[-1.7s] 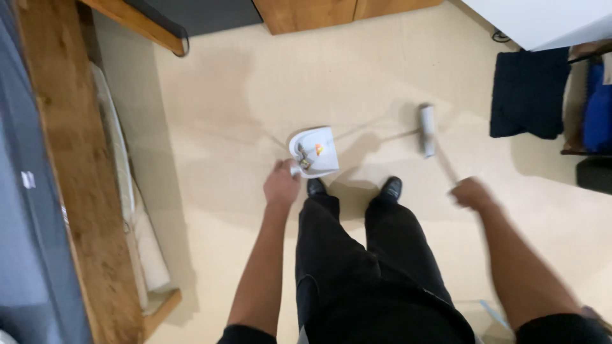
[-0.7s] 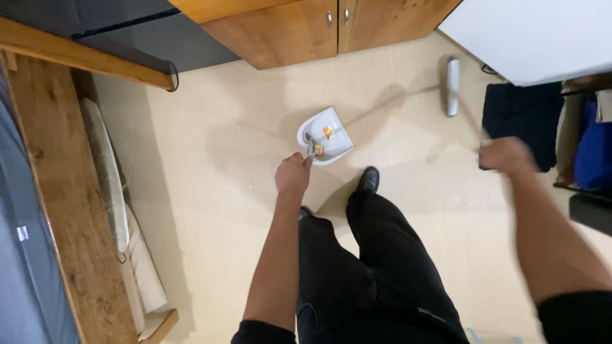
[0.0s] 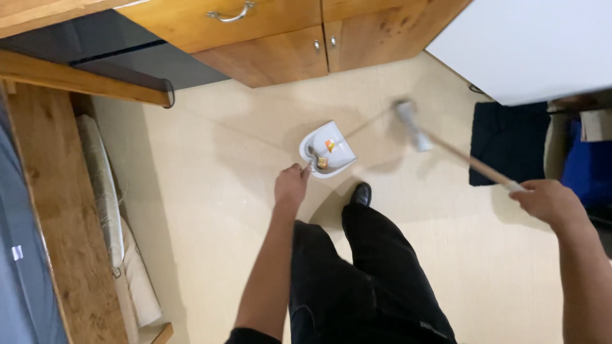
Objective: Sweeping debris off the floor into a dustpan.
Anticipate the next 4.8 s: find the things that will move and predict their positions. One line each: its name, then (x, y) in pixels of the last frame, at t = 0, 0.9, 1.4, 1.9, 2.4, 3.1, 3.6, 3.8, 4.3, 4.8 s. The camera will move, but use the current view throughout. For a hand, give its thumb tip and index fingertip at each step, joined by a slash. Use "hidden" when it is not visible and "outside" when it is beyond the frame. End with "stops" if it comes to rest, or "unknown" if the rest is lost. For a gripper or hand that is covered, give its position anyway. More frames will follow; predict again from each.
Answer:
white long-handled dustpan: (327, 150) (274, 132) (262, 150) (231, 202) (202, 234) (158, 246) (144, 253) (141, 250) (115, 253) (121, 261)
broom with blue bristles: (414, 127) (354, 108) (297, 148) (346, 196) (255, 227) (210, 220) (244, 227) (210, 233) (213, 192) (155, 252)
left hand: (310, 167)/(300, 176) (233, 164)/(229, 169) (237, 183)/(233, 176) (210, 227)/(210, 222) (192, 256)/(190, 247) (145, 270)/(144, 263) (120, 277)/(121, 269) (121, 279)/(122, 271) (91, 284)/(93, 276) (101, 283)/(101, 276)
right hand: (512, 201)/(511, 191) (427, 202)/(437, 204) (307, 227)/(312, 224) (405, 275)/(415, 280) (294, 300)/(299, 293) (233, 282)/(242, 275) (270, 302)/(280, 295) (220, 304)/(229, 298) (241, 252)/(253, 248) (211, 310)/(219, 297)

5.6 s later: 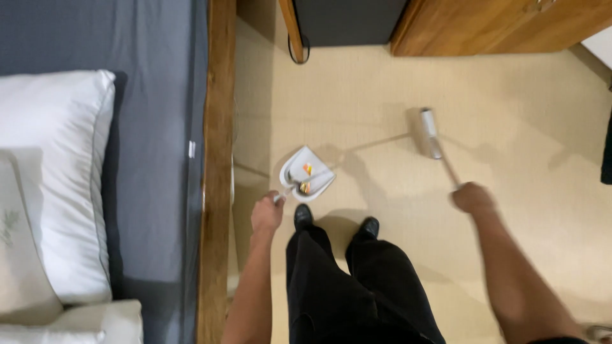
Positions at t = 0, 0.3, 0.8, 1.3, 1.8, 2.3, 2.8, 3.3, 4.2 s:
white long-handled dustpan: (306, 174) (284, 168) (254, 158) (251, 160) (243, 161) (243, 163) (249, 170) (259, 192) (223, 199)
broom with blue bristles: (431, 135) (325, 150) (351, 169) (286, 161) (345, 158) (286, 164) (290, 179) (349, 197) (259, 141)
left hand: (284, 199)/(279, 195) (272, 187)/(268, 182) (233, 181)/(232, 176) (235, 184)/(233, 176) (226, 185)/(224, 179) (218, 187)/(218, 182) (228, 190)/(226, 184) (221, 216)/(220, 209) (200, 237)/(196, 236)
right hand: (459, 195)/(463, 194) (357, 219)/(363, 213) (414, 230)/(412, 229) (351, 219)/(356, 212) (358, 221)/(366, 223) (355, 230)/(362, 229) (316, 240)/(323, 241) (423, 278)/(425, 276) (318, 197)/(323, 191)

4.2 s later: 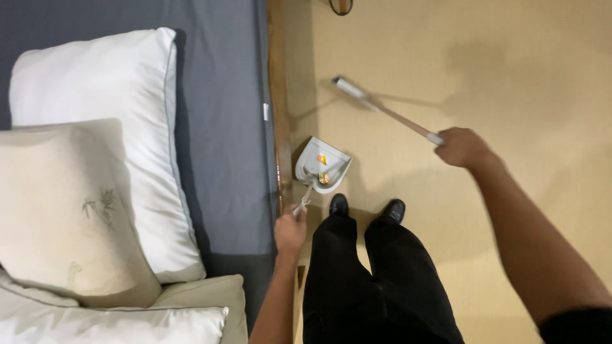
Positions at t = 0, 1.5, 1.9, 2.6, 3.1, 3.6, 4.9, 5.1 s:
white long-handled dustpan: (322, 164) (306, 180) (318, 189) (340, 234) (334, 234) (337, 251) (522, 246) (533, 228)
broom with blue bristles: (358, 95) (330, 132) (338, 163) (454, 172) (386, 207) (373, 240) (555, 235) outside
left hand: (305, 207)/(297, 207) (297, 236)/(291, 236) (310, 238)/(302, 237) (323, 280)/(317, 278) (316, 291)/(309, 285) (307, 289)/(301, 280) (484, 264)/(473, 255) (496, 250)/(485, 240)
right hand: (440, 150)/(440, 144) (446, 168)/(447, 157) (397, 230)/(397, 220) (479, 226)/(487, 230) (497, 296)/(499, 293) (400, 307)/(404, 306) outside outside

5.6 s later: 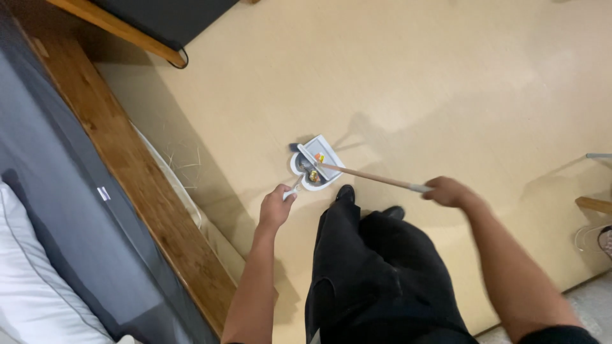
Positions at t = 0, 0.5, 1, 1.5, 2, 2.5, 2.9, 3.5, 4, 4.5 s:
white long-handled dustpan: (317, 163) (383, 151) (471, 131) (524, 87) (583, 31) outside outside outside outside outside
broom with blue bristles: (311, 161) (525, 88) (469, 130) (582, 90) outside outside outside outside outside outside
left hand: (295, 194)/(289, 190) (365, 186)/(355, 182) (456, 161)/(445, 158) (505, 115)/(491, 113) (564, 67)/(546, 68) outside outside outside outside outside
right hand: (424, 197)/(425, 191) outside (590, 176)/(579, 167) outside outside outside outside outside outside outside

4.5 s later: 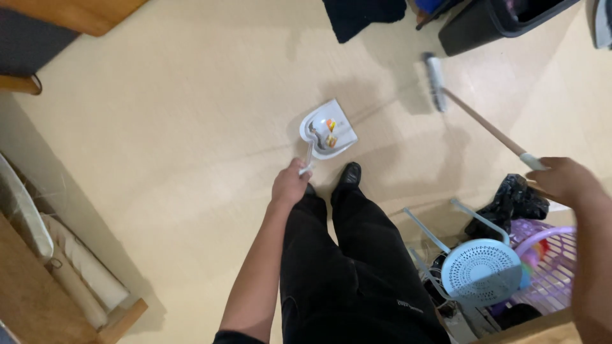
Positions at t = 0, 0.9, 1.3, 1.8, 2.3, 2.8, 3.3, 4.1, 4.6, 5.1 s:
white long-handled dustpan: (328, 130) (331, 165) (365, 169) (385, 166) (375, 179) (373, 196) (370, 228) (318, 282) (315, 305) (309, 336)
broom with blue bristles: (436, 84) (391, 158) (486, 101) (405, 149) (484, 176) (410, 190) (396, 210) (345, 271) (391, 294) (336, 329)
left hand: (310, 173)/(303, 168) (317, 191)/(311, 185) (361, 205)/(353, 202) (369, 212)/(361, 209) (359, 217)/(352, 211) (345, 227)/(339, 220) (353, 269)/(348, 261) (300, 305)/(297, 296) (294, 333)/(292, 324) outside
right hand: (524, 176)/(536, 168) (470, 246)/(475, 236) (533, 166)/(545, 164) (545, 220)/(546, 212) (477, 236)/(482, 237) (483, 305)/(487, 293) (408, 292)/(412, 288) outside outside outside

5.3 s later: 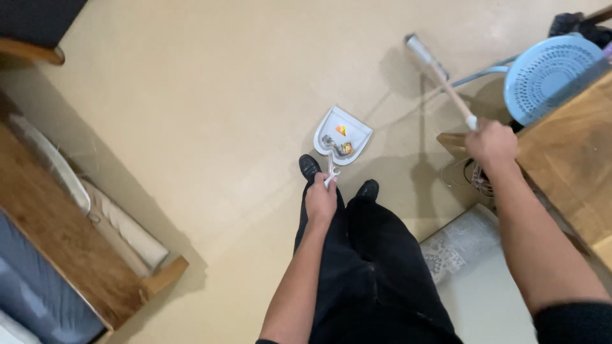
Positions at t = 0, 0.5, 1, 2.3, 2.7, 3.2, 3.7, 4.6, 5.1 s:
white long-handled dustpan: (342, 136) (323, 146) (296, 193) (339, 237) (316, 244) (260, 248) (244, 242) (229, 140) (229, 144)
broom with blue bristles: (427, 59) (337, 135) (354, 169) (390, 210) (368, 196) (278, 234) (297, 186) (262, 88) (247, 89)
left hand: (334, 178)/(327, 178) (321, 178)/(314, 176) (289, 224)/(284, 219) (331, 268)/(326, 262) (297, 278)/(292, 274) (257, 273)/(253, 270) (233, 264)/(231, 263) (221, 171)/(219, 173) (216, 191)/(215, 194)
right hand: (471, 131)/(476, 126) (446, 181)/(446, 166) (364, 242)/(370, 242) (433, 290)/(440, 287) (484, 263)/(488, 259) (348, 282)/(351, 273) (409, 254)/(411, 243) (320, 141)/(324, 137) (352, 72)/(353, 59)

